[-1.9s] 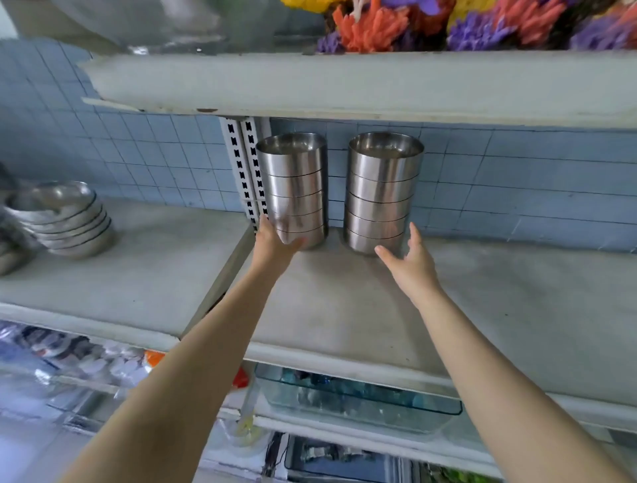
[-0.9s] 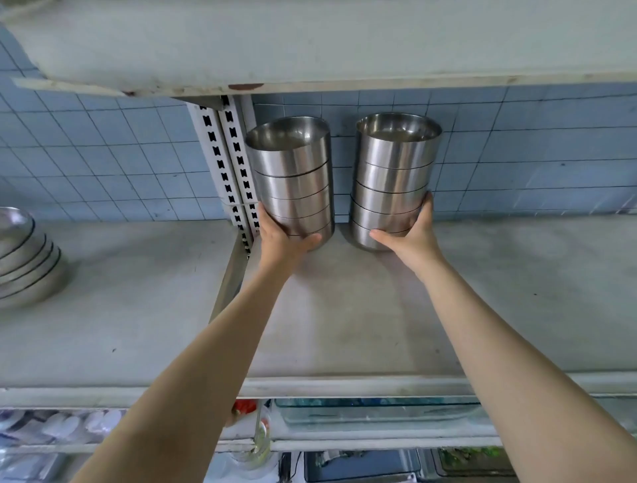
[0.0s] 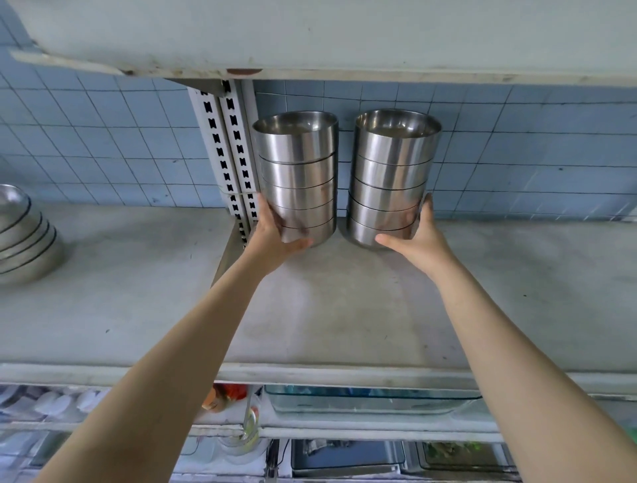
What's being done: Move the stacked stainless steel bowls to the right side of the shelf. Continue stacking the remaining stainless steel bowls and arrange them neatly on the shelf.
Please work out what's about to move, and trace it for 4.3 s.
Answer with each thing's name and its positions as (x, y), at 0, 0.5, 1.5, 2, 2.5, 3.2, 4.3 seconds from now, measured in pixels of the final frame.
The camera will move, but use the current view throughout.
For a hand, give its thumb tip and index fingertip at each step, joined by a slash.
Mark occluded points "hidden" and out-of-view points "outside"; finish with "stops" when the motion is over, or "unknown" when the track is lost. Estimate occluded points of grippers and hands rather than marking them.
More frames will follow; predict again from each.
stack of small steel bowls: (23, 235) (23, 235) outside outside outside (412, 462) (500, 217)
left hand: (314, 242)/(260, 196) (144, 303)/(128, 264) outside outside outside outside/(363, 349) (495, 252)/(458, 206)
right hand: (376, 237)/(427, 195) (285, 260)/(287, 217) outside/(22, 187) outside outside/(14, 241) outside/(611, 469) (550, 204)/(516, 205)

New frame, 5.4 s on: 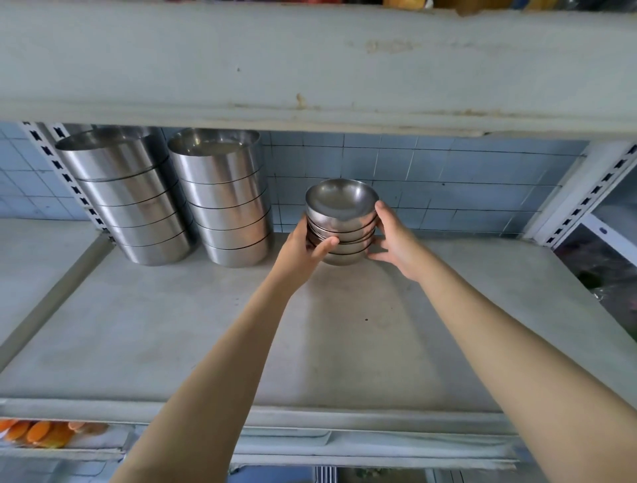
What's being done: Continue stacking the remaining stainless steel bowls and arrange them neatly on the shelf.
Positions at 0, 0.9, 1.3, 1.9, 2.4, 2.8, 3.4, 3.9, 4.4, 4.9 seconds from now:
left hand: (339, 237)/(324, 218) (339, 250)/(321, 215) (335, 254)/(309, 216) outside outside outside outside outside unknown
right hand: (374, 200)/(368, 199) (349, 231)/(361, 196) (349, 233)/(380, 196) outside outside outside outside outside unknown

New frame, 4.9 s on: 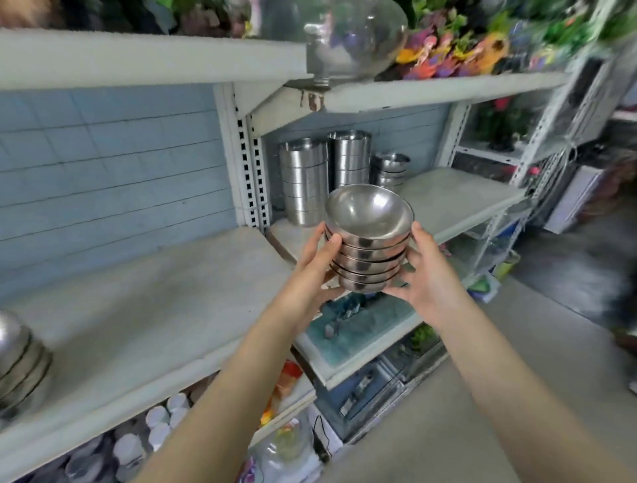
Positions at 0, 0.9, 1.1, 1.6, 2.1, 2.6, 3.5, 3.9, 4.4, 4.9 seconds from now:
stack of small steel bowls: (367, 237) (465, 174) (452, 172) (435, 166) (423, 161) stops
left hand: (343, 235)/(328, 220) (460, 171)/(442, 168) (448, 171)/(434, 169) (430, 167)/(419, 165) (416, 164)/(419, 167) (412, 165)/(424, 165) (423, 178)/(418, 175) (414, 240)/(411, 223) (174, 392)/(123, 387) outside
right hand: (410, 221)/(397, 224) (491, 161)/(476, 167) (474, 160)/(459, 167) (451, 158)/(443, 159) (434, 149)/(425, 154) (430, 150)/(422, 154) (454, 152)/(445, 146) (427, 199)/(407, 189) (251, 271)/(215, 262) outside

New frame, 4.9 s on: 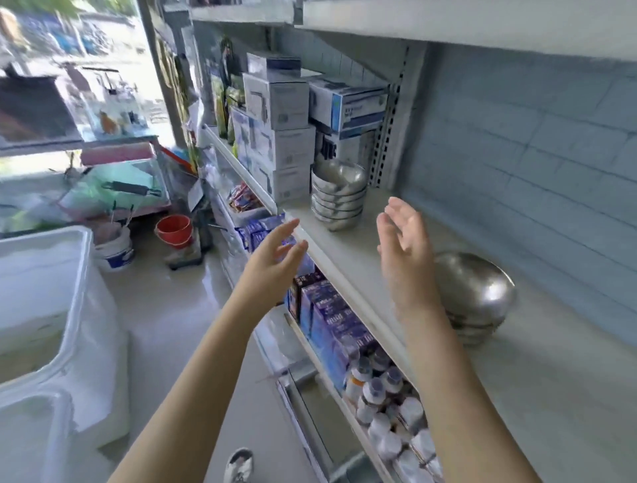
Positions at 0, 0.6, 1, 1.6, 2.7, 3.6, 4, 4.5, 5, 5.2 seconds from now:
stack of small steel bowls: (338, 194) (341, 192) (342, 184) (400, 240) hidden hidden hidden hidden hidden hidden
left hand: (304, 240)/(299, 218) (316, 171)/(322, 184) (313, 164)/(331, 170) (348, 172)/(408, 207) unknown
right hand: (380, 215)/(385, 197) (353, 173)/(354, 184) (355, 166)/(358, 175) (359, 212)/(447, 248) unknown

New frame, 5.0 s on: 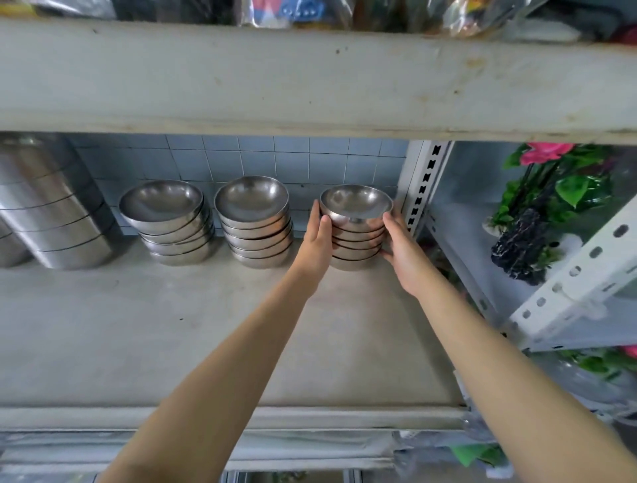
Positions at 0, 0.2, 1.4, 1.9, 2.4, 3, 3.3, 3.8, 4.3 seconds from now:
left hand: (326, 215)/(318, 200) (325, 215)/(317, 199) outside outside outside outside outside outside outside
right hand: (379, 211)/(374, 199) (379, 211)/(368, 207) outside outside outside outside outside unknown

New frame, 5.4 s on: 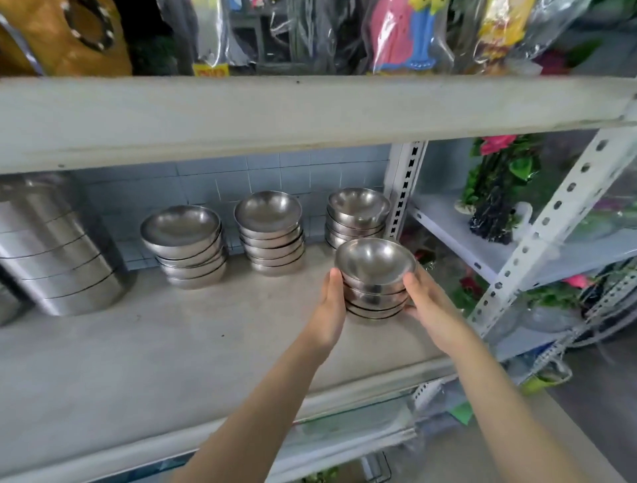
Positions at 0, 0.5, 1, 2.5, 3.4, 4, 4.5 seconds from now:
left hand: (338, 262)/(355, 272) (341, 263)/(358, 265) (336, 193)/(331, 208) (351, 257)/(336, 247) (238, 244)/(231, 239) (245, 250)/(237, 239) (172, 265)/(143, 250)
right hand: (401, 269)/(394, 250) (406, 256)/(396, 246) (399, 180)/(385, 201) (414, 241)/(402, 231) (298, 227)/(306, 222) (310, 241)/(304, 244) (226, 238)/(232, 237)

